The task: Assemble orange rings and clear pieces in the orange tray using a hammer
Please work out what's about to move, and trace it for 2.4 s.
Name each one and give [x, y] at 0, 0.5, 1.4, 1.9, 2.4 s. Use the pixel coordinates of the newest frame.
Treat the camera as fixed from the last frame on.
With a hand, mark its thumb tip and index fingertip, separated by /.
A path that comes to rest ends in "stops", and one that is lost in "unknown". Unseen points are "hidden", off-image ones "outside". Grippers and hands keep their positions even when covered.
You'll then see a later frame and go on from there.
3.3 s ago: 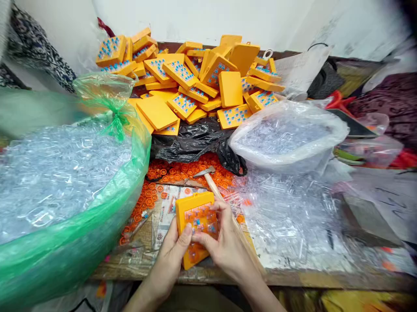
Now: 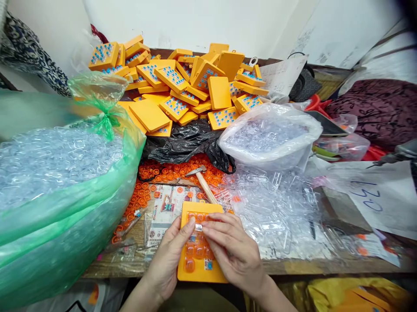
orange tray: [202, 243] [202, 237] [192, 226] [194, 224] [196, 216]
clear plastic piece: [198, 227] [199, 226] [187, 211] [190, 209] [191, 203]
clear plastic piece: hidden hidden hidden [258, 173] [214, 232]
left hand: [197, 220]/[197, 209] [198, 221]/[194, 206] [188, 221]/[180, 207] [192, 233]/[178, 208] [197, 225]/[190, 201]
right hand: [214, 237]/[201, 232] [208, 224]/[223, 196] [266, 177]/[265, 175] [254, 175]/[254, 170] [221, 234]/[216, 232]

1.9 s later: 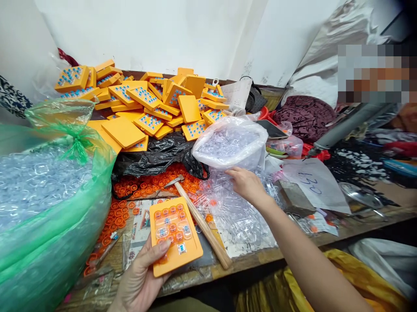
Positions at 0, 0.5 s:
orange tray: [174, 235] [173, 226]
clear plastic piece: [228, 176] [188, 238]
left hand: [171, 245]/[159, 222] [173, 234]/[168, 212]
right hand: [225, 179]/[225, 174] [194, 238]/[191, 237]

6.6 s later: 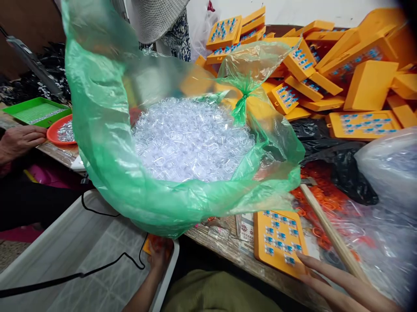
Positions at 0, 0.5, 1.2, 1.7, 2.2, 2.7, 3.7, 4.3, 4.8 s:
orange tray: hidden hidden [283, 241] [283, 241] [283, 241] [300, 248] [317, 252] stops
wooden-handled hammer: [329, 232] [329, 232] [329, 232] [329, 232] [329, 232] [325, 219] [339, 267] [323, 258] [329, 261]
black cable: [85, 275] [85, 275] [86, 308] [106, 275] [176, 262] hidden hidden hidden hidden
orange ring: hidden hidden hidden hidden hidden hidden [300, 216] [288, 219] [287, 218]

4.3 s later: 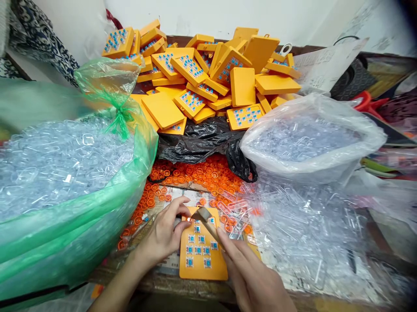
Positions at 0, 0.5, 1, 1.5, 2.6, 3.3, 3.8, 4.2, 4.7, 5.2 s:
wooden-handled hammer: [221, 242] [225, 242] [234, 245] [255, 248] [235, 252] [227, 245] [243, 246] [241, 248] [242, 245] [250, 247]
orange ring: hidden hidden hidden hidden [177, 210] [198, 219] stops
orange ring: hidden hidden hidden hidden hidden hidden hidden [175, 211] [206, 218] [205, 219]
left hand: [185, 218]/[189, 202] [185, 218]/[188, 201] [189, 214]/[192, 199] [189, 194]/[194, 197] [175, 216]/[181, 199] [195, 220]/[197, 192] [171, 199]/[175, 201] [174, 213]/[180, 209] [204, 220]/[207, 193] [194, 197]/[194, 186]
right hand: [237, 260]/[221, 229] [234, 262]/[219, 230] [234, 256]/[230, 227] [247, 257]/[253, 230] [241, 268]/[237, 241] [239, 261]/[225, 232] [241, 257]/[240, 232] [241, 262]/[242, 235] [248, 263]/[243, 235] [247, 260]/[247, 233]

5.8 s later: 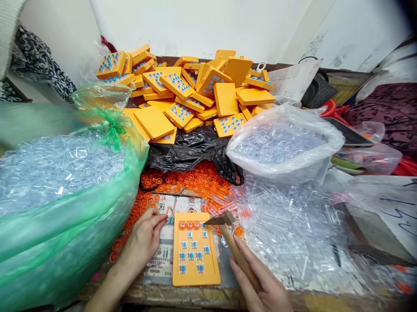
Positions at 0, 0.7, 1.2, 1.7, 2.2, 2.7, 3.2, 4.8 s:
wooden-handled hammer: [238, 254] [235, 253] [257, 249] [246, 258] [247, 269] [248, 267] [245, 269] hidden
orange ring: [167, 216] [205, 226] stops
orange ring: hidden hidden hidden [173, 215] [207, 236] [205, 236] [207, 235] hidden
left hand: [162, 220]/[168, 220] [200, 226]/[201, 196] unknown
right hand: [237, 265]/[234, 237] [244, 266]/[235, 236] [251, 259]/[251, 233] [243, 270]/[242, 241] [246, 283]/[238, 252] [250, 279]/[243, 250] [245, 282]/[237, 253] unknown

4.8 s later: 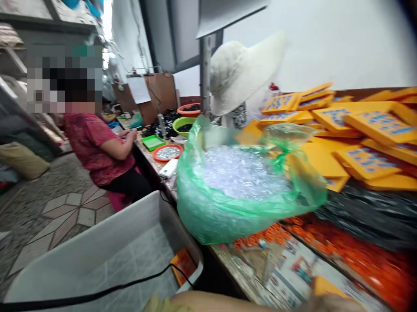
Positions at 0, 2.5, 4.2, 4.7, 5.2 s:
orange ring: hidden hidden [290, 311] outside [324, 310]

